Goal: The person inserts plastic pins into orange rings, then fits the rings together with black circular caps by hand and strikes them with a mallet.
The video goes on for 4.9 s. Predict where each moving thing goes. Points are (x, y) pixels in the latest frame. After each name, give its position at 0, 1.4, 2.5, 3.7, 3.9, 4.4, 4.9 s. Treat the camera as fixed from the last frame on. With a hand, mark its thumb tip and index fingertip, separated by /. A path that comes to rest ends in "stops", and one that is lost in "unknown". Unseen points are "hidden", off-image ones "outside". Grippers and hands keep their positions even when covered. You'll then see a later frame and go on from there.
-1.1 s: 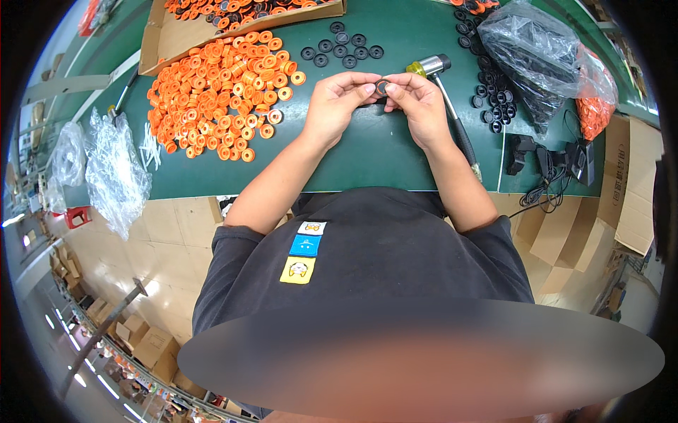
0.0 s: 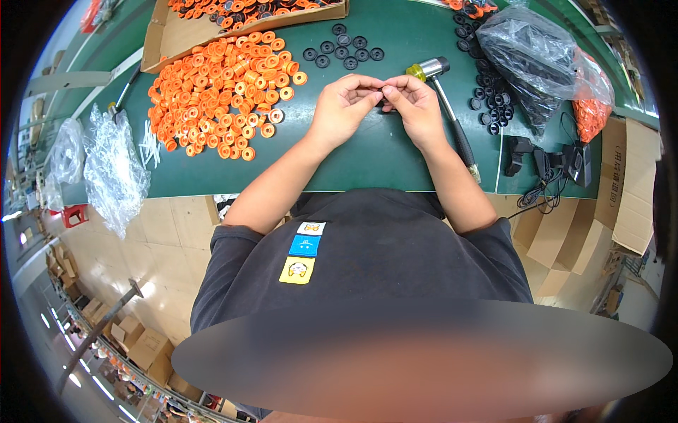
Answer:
orange ring with black cap: (382, 91) (369, 108) (369, 108) (369, 108) (369, 108) (382, 90) (377, 86)
mallet with yellow and black head: (441, 94) (425, 115) (401, 125) (410, 122) (402, 125) (448, 95) (444, 95)
left hand: (379, 95)/(381, 85) (359, 74)/(363, 70) (354, 67)/(359, 63) (347, 80)/(356, 64) (355, 100)/(367, 78) (379, 105)/(383, 83) (367, 81)/(377, 85)
right hand: (385, 88)/(381, 84) (428, 139)/(429, 121) (413, 144)/(401, 135) (416, 140)/(403, 130) (411, 142)/(398, 132) (449, 113)/(454, 93) (378, 101)/(375, 76)

